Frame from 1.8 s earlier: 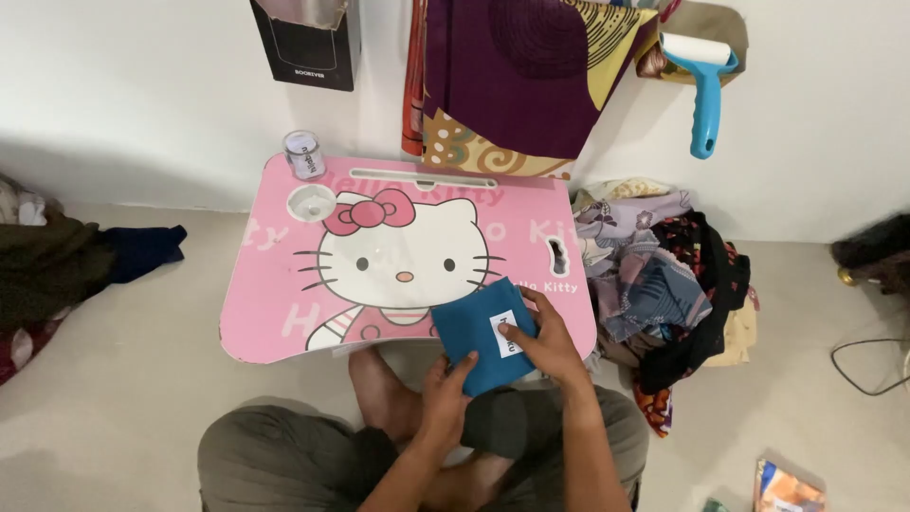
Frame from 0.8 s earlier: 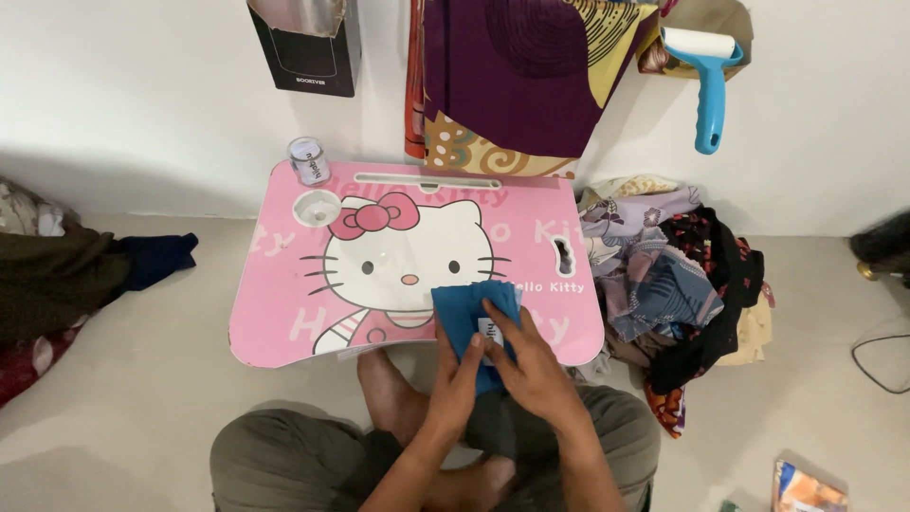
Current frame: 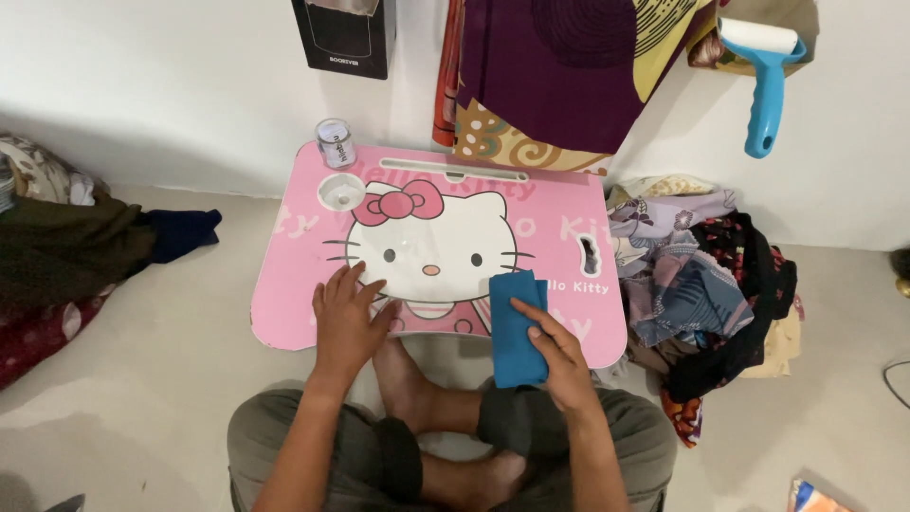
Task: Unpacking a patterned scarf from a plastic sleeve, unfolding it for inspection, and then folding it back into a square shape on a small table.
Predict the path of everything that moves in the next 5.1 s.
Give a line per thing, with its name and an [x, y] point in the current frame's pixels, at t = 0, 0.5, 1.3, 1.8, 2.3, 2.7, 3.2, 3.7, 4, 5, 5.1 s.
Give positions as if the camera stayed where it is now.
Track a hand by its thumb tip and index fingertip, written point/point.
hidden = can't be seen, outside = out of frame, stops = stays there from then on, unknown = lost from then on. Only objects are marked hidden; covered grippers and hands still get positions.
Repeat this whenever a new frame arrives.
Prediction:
folded teal scarf with white label: [518, 329] [463, 334] [452, 324] [466, 341] [458, 345] [463, 349] [474, 332] [470, 322] [470, 318] [472, 303] [466, 303]
clear plastic sleeve: [419, 256] [418, 255] [420, 251] [433, 259] [435, 259] [434, 263] [433, 265] [426, 266] [426, 268] [447, 272] [447, 277]
left hand: [396, 306]/[384, 286] [406, 303]/[405, 300] [429, 287]/[423, 289] [471, 308]/[464, 308] [430, 304]/[365, 292] [439, 318]/[434, 311] [465, 331]/[461, 311] [454, 322]/[457, 315] [465, 328]/[448, 302] [439, 314]/[465, 303] [432, 309]/[459, 291]
right hand: [532, 332]/[518, 305] [454, 351]/[450, 320] [453, 368]/[441, 332] [460, 368]/[449, 338] [456, 361]/[451, 334] [458, 372]/[462, 327] [479, 366]/[497, 312] [475, 376]/[524, 323] [484, 369]/[519, 333] [489, 365]/[524, 322] [484, 370]/[521, 317]

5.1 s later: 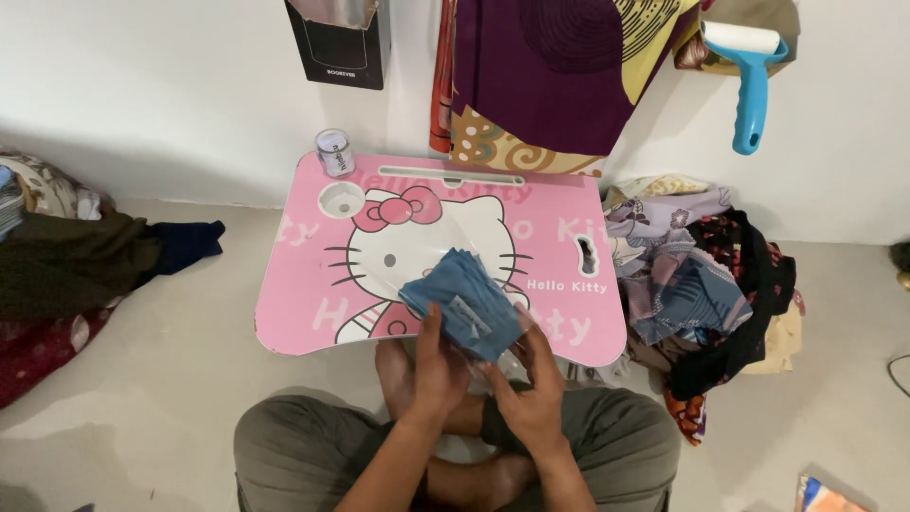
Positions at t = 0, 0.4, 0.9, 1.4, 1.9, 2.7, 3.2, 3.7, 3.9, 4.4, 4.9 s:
folded teal scarf with white label: [464, 303] [456, 304] [471, 308] [474, 306] [477, 314] [506, 292] [460, 321] [473, 322] [475, 324] [484, 324] [476, 319]
clear plastic sleeve: [444, 277] [442, 288] [460, 288] [468, 280] [476, 290] [514, 310] [469, 336] [478, 334] [480, 335] [489, 342] [487, 344]
left hand: [430, 310]/[457, 292] [419, 304]/[442, 298] [451, 317]/[461, 300] [464, 323]/[468, 304] [425, 332]/[465, 314] [483, 362]/[514, 318] [408, 310]/[447, 290] [411, 304]/[465, 293] [414, 309]/[459, 303] [430, 316]/[475, 300] [436, 330]/[465, 327]
right hand: [481, 368]/[517, 315] [498, 376]/[490, 358] [486, 365]/[475, 314] [485, 362]/[480, 294] [470, 379]/[468, 311] [475, 351]/[498, 285] [448, 388]/[451, 312] [442, 386]/[454, 308] [436, 399]/[443, 317] [460, 369]/[464, 313] [461, 371]/[454, 320]

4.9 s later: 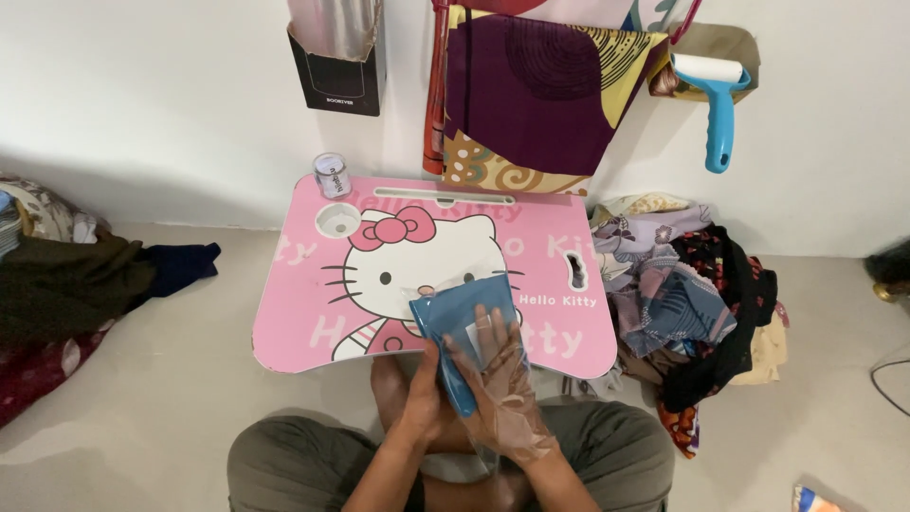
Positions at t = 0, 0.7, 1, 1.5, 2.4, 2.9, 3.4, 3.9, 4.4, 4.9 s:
folded teal scarf with white label: [466, 336] [461, 328] [460, 325] [458, 331] [466, 337] [463, 336] [459, 332] [455, 330] stops
left hand: [428, 347]/[457, 344] [444, 348]/[461, 327] [437, 346]/[465, 334] [424, 330]/[448, 320] [422, 326]/[440, 327] [406, 324]/[422, 328] [437, 337]/[446, 334] [437, 338]/[449, 331] [430, 338]/[441, 329] [442, 341]/[447, 332]
right hand: [453, 386]/[445, 335] [449, 385]/[452, 328] [457, 376]/[447, 330] [454, 396]/[432, 350] [454, 399]/[451, 352] [448, 407]/[444, 355] [462, 397]/[442, 355] [476, 392]/[455, 347] [480, 386]/[468, 334] [473, 386]/[471, 316]

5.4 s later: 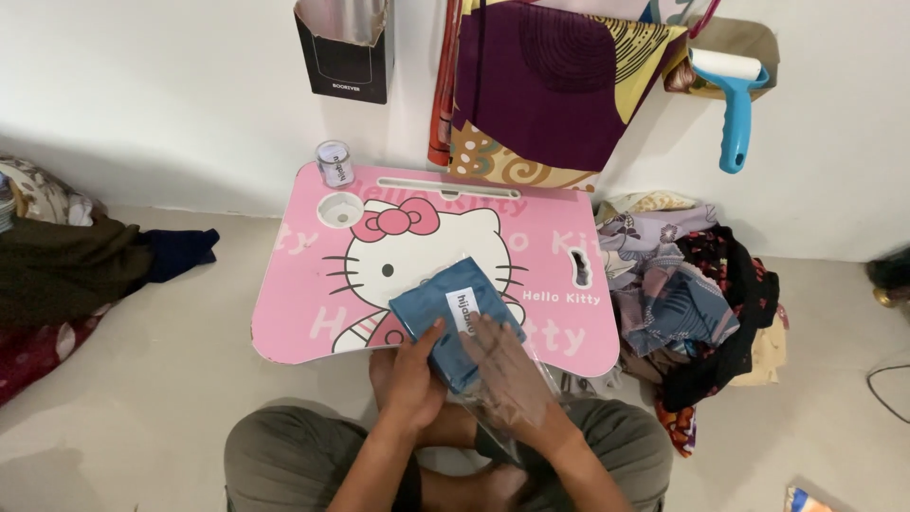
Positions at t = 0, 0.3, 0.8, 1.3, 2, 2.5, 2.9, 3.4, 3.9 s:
folded teal scarf with white label: [456, 320] [458, 317] [432, 300] [442, 308] [475, 331] [475, 318] [476, 325] stops
clear plastic sleeve: [478, 350] [478, 347] [459, 315] [464, 312] [490, 301] [490, 283] [484, 284] stops
left hand: [435, 326]/[449, 320] [433, 322]/[449, 316] [414, 317]/[424, 298] [443, 356]/[422, 329] [446, 323]/[446, 301] [452, 306]/[450, 294] [457, 305]/[454, 282] [446, 284]/[456, 284] [442, 282]/[456, 285]
right hand: [475, 385]/[459, 331] [489, 391]/[463, 337] [562, 397]/[528, 382] [478, 338]/[478, 318] [519, 317]/[524, 281] [524, 309]/[527, 282] [526, 302]/[525, 281] [534, 298]/[534, 297] [532, 294]/[536, 297]

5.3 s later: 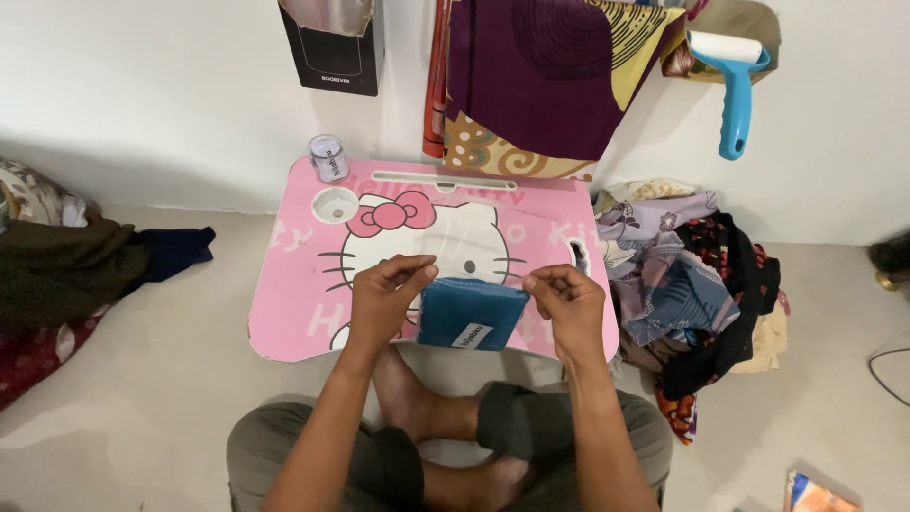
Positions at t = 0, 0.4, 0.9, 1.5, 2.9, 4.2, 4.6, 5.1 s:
folded teal scarf with white label: [471, 313] [481, 254] [472, 293] [469, 297] [472, 278] [457, 282] stops
clear plastic sleeve: [476, 276] [485, 224] [478, 261] [472, 272] [472, 275] [456, 280] stops
left hand: [437, 271]/[432, 260] [443, 222]/[439, 211] [430, 280]/[421, 265] [426, 282]/[412, 267] [442, 243]/[432, 262] [463, 267]/[452, 245] [458, 263]/[451, 245] [451, 265]/[450, 245]
right hand: [526, 280]/[535, 276] [539, 228]/[548, 225] [529, 283]/[539, 272] [504, 317]/[513, 290] [511, 253]/[511, 249] [462, 271]/[470, 244] stops

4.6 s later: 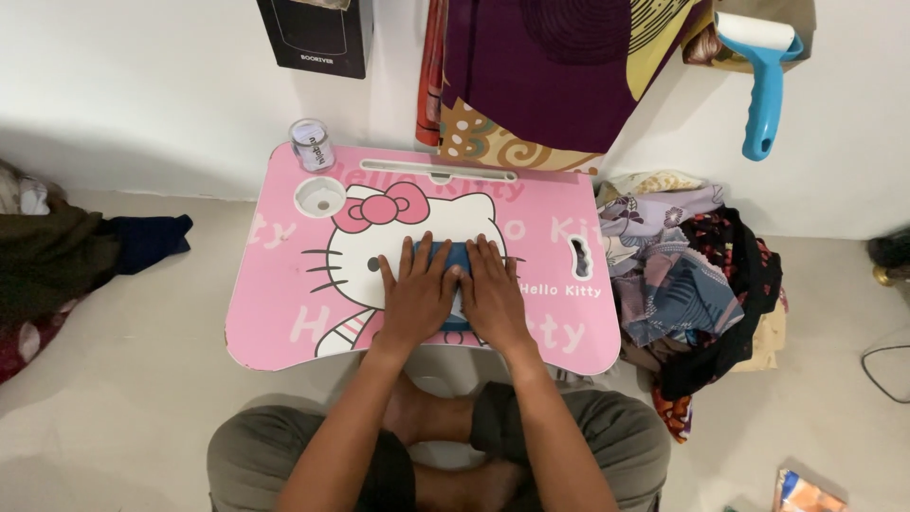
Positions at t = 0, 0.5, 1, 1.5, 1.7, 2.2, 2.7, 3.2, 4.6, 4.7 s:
left hand: [457, 265]/[448, 243] [449, 266]/[448, 243] [449, 268]/[448, 243] [449, 269]/[448, 243] [449, 270]/[447, 244] [448, 271]/[446, 243] [448, 271]/[446, 243] [449, 272]/[447, 243] [449, 271]/[442, 240] [449, 265]/[418, 233]
right hand: [458, 272]/[468, 243] [457, 275]/[467, 243] [457, 275]/[468, 244] [454, 274]/[467, 245] [455, 274]/[468, 245] [454, 276]/[467, 245] [455, 277]/[467, 245] [455, 278]/[468, 246] [458, 276]/[470, 242] [466, 273]/[487, 235]

